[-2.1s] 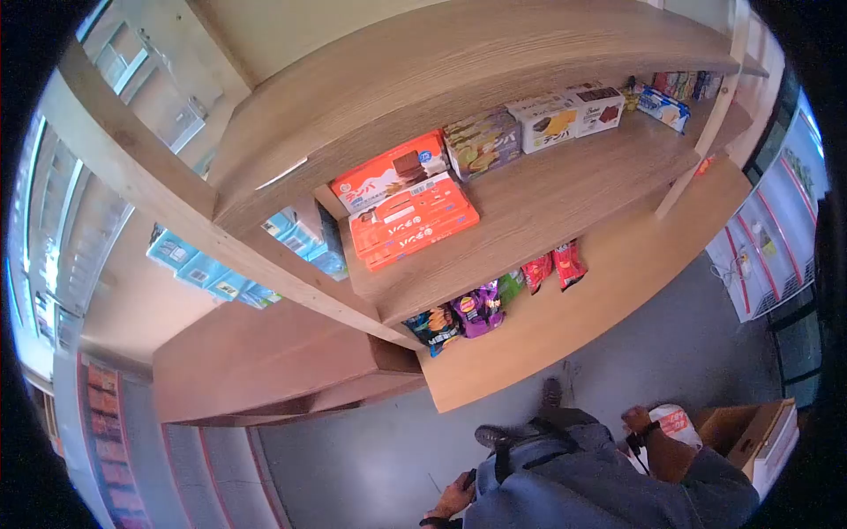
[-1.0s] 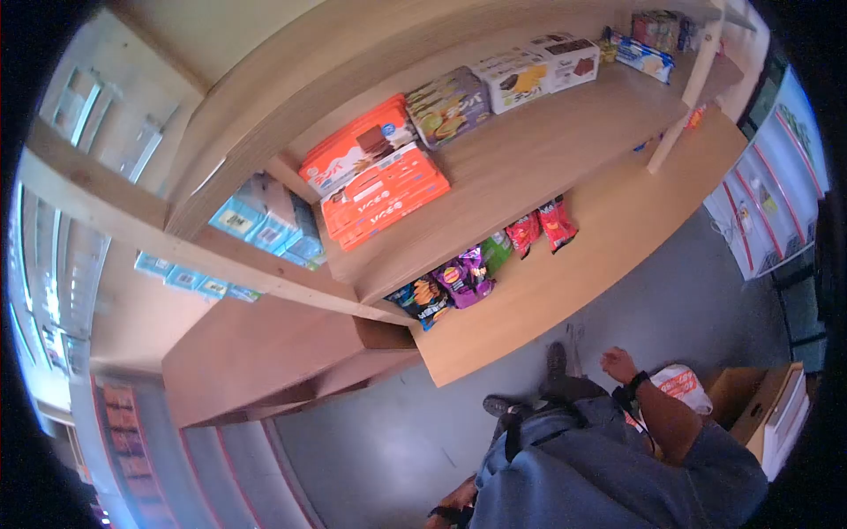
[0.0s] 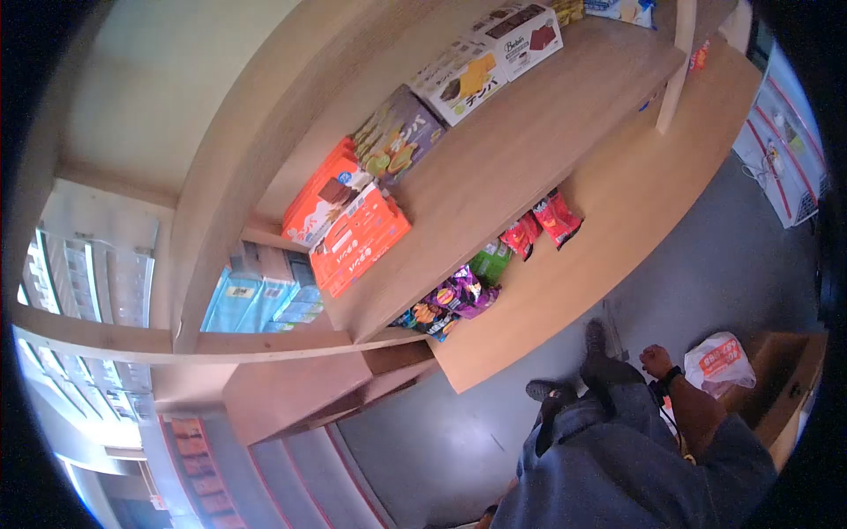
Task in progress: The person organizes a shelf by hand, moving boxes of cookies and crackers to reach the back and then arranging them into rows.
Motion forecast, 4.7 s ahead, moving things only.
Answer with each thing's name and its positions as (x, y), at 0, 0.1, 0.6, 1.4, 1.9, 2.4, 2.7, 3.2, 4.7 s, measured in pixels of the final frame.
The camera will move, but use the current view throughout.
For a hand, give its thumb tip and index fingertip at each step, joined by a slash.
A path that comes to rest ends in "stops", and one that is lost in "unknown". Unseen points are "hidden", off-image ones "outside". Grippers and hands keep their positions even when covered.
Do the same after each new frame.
orange chocolate cookie boxes: (347, 220) (347, 220) (347, 220) (347, 220) (347, 220) (363, 228) hidden hidden (365, 258)
purple and green cookie boxes: (397, 135) (397, 135) (397, 135) (397, 135) (397, 135) (399, 169) hidden hidden (181, 291)
left hand: (524, 466)/(526, 459) (528, 463)/(529, 455) (536, 454)/(536, 443) (506, 423)/(500, 416) (405, 346)/(385, 326) (362, 256)/(358, 214) (336, 229)/(327, 195) (338, 206)/(320, 183) (376, 285)/(320, 240)
right hand: (641, 357)/(644, 357) (640, 348)/(641, 345) (654, 356)/(657, 348) (616, 334)/(618, 321) (393, 203)/(360, 172) (415, 164)/(406, 132) (411, 147)/(378, 108) (410, 160)/(399, 139) (221, 421)/(94, 200)

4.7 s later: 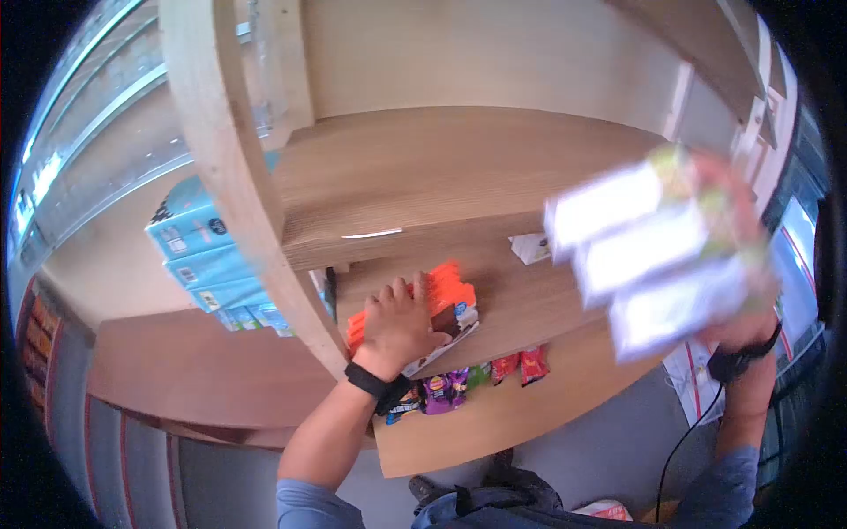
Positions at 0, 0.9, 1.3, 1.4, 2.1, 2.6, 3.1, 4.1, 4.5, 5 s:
orange chocolate cookie boxes: (426, 315) (462, 347) (344, 61) (334, 61) (317, 115) (319, 110) (339, 107) (279, 111) stops
purple and green cookie boxes: (655, 254) (475, 116) (464, 109) (461, 106) (489, 104) (449, 94) (445, 93) (449, 91) (450, 90) (440, 71)
left hand: (444, 341)/(418, 276) (509, 373)/(496, 284) (533, 146)/outside (441, 96)/outside (381, 129)/(375, 64) (376, 121)/(374, 55) (413, 103)/(413, 36) (468, 95)/(461, 60) (460, 94)/(457, 60) (512, 98)/(497, 46)
right hand: (662, 320)/(664, 180) (544, 134)/(517, 74) (554, 144)/(525, 88) (534, 135)/(516, 79) (551, 115)/(540, 62) (501, 107)/(511, 57) (501, 100)/(516, 68) (508, 106)/(517, 99) (629, 116)/(609, 104) (657, 297)/(649, 271)

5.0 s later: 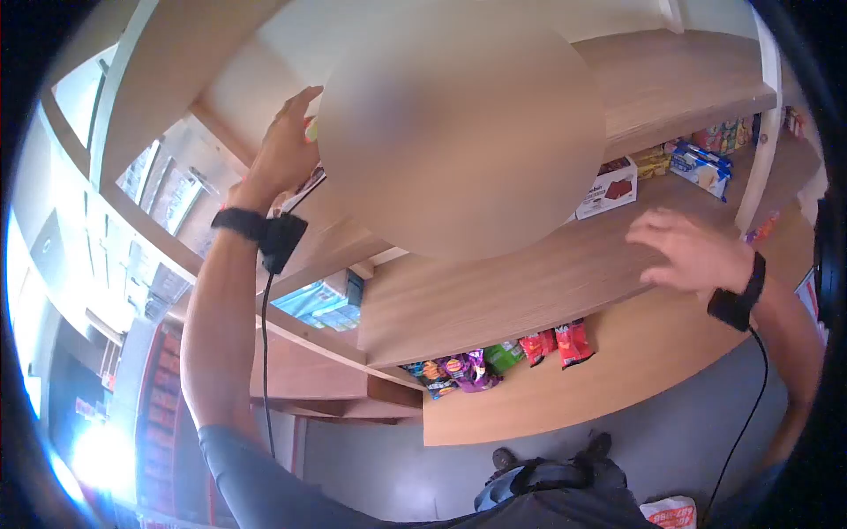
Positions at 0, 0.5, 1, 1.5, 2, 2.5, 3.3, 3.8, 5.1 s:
purple and green cookie boxes: (312, 128) (343, 125) stops
white and yellow cracker boxes: hidden hidden hidden (542, 212) (513, 229) (513, 231) (516, 227) (513, 218) (511, 228)
white Bebin brownie boxes: (609, 188) (605, 190) (601, 191) (597, 193) (592, 180) (591, 179) (583, 190) (613, 202) (587, 34)
left hand: (341, 132)/(319, 92) (550, 312)/(581, 268) (542, 225)/(527, 190) (536, 220)/(512, 181) (522, 248)/(487, 217) (517, 249)/(477, 214) stops
right hand: (646, 281)/(634, 242) (616, 200)/(594, 158) (608, 209)/(590, 166) (605, 200)/(591, 161) (602, 190)/(588, 139) (601, 190)/(580, 144) (610, 198)/(585, 155) (640, 207)/(613, 165) (607, 39)/outside

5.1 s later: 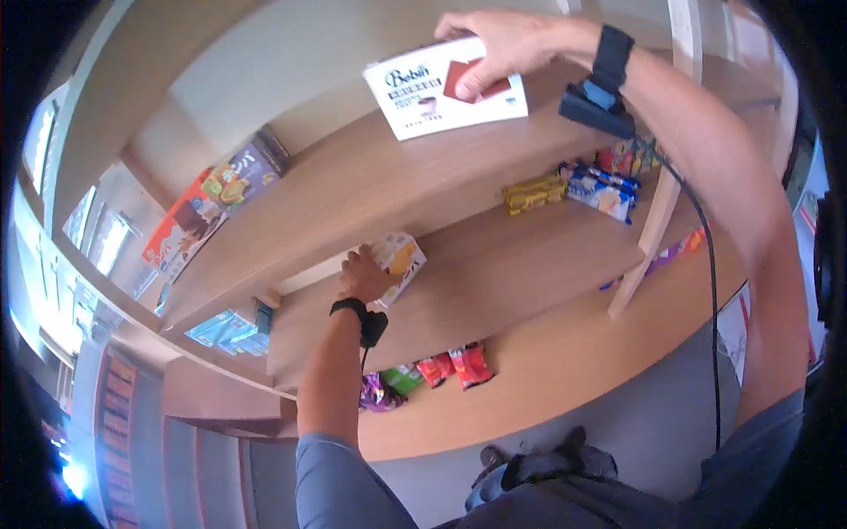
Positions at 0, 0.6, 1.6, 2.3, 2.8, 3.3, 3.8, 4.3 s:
white and yellow cracker boxes: (397, 264) (482, 377) (314, 134) (336, 128) stops
white Bebin brownie boxes: (447, 89) (444, 87) (438, 87) (430, 87) (430, 90) (425, 90) stops
left hand: (400, 282)/(364, 249) (441, 393)/(455, 293) (313, 142)/(302, 103) (318, 144)/(318, 96) (277, 84)/(258, 85) (317, 140)/(306, 108) stops
right hand: (465, 94)/(446, 44) (470, 95)/(454, 48) (455, 95)/(440, 46) (445, 97)/(422, 52) (441, 88)/(447, 29) (441, 90)/(452, 38) (439, 95)/(453, 43) (466, 65)/(490, 13)

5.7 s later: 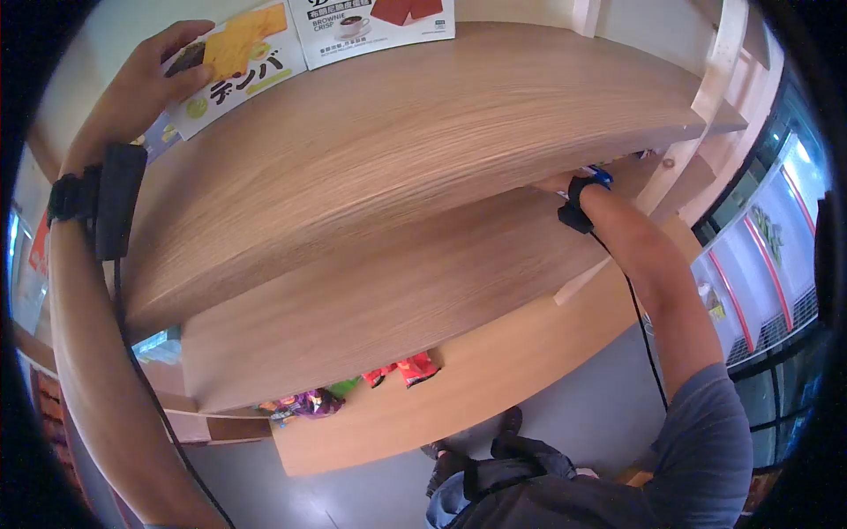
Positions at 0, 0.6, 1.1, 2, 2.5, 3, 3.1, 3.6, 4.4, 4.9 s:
yellow biscuit packs: hidden hidden (486, 199) (471, 222) (462, 326) outside outside (514, 14) (492, 13) (492, 13)
blue wafer packs: (598, 176) (598, 176) (552, 228) (534, 260) (534, 327) (773, 127) (726, 75) (626, 47) (596, 32) (571, 19)
left hand: (206, 75)/(211, 36) (201, 79)/(208, 34) (209, 27)/(194, 3) outside outside outside outside outside (159, 0)/outside outside
right hand: (515, 187)/(522, 161) (517, 184)/(519, 155) (513, 210)/(511, 177) (504, 242)/(509, 210) (520, 328)/(511, 273) (664, 65)/outside (622, 4)/outside (552, 35)/(559, 18) (577, 31)/outside (593, 39)/outside

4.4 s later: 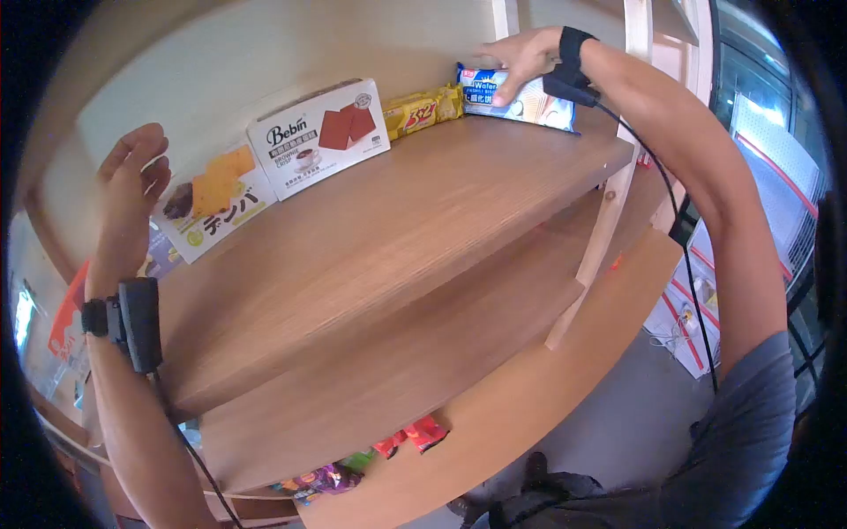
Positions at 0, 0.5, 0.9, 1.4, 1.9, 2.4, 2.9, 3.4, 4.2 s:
blue wafer packs: (516, 99) (496, 89) (494, 89) (495, 88) (490, 87) (502, 88) stops
left hand: (151, 135)/(159, 131) (158, 135)/(163, 134) (163, 137)/(167, 132) (176, 142)/(176, 138) (186, 140)/(187, 136) (241, 132)/(241, 127) (500, 271)/(494, 183) (463, 236)/(475, 183) (419, 252)/(403, 211)
right hand: (499, 105)/(473, 55) (518, 103)/(477, 69) (490, 109)/(486, 75) (462, 98)/(465, 62) (450, 93)/(465, 56) (574, 41)/(579, 0) (620, 126)/(621, 121) (642, 152)/(641, 140) (640, 156)/(637, 133)

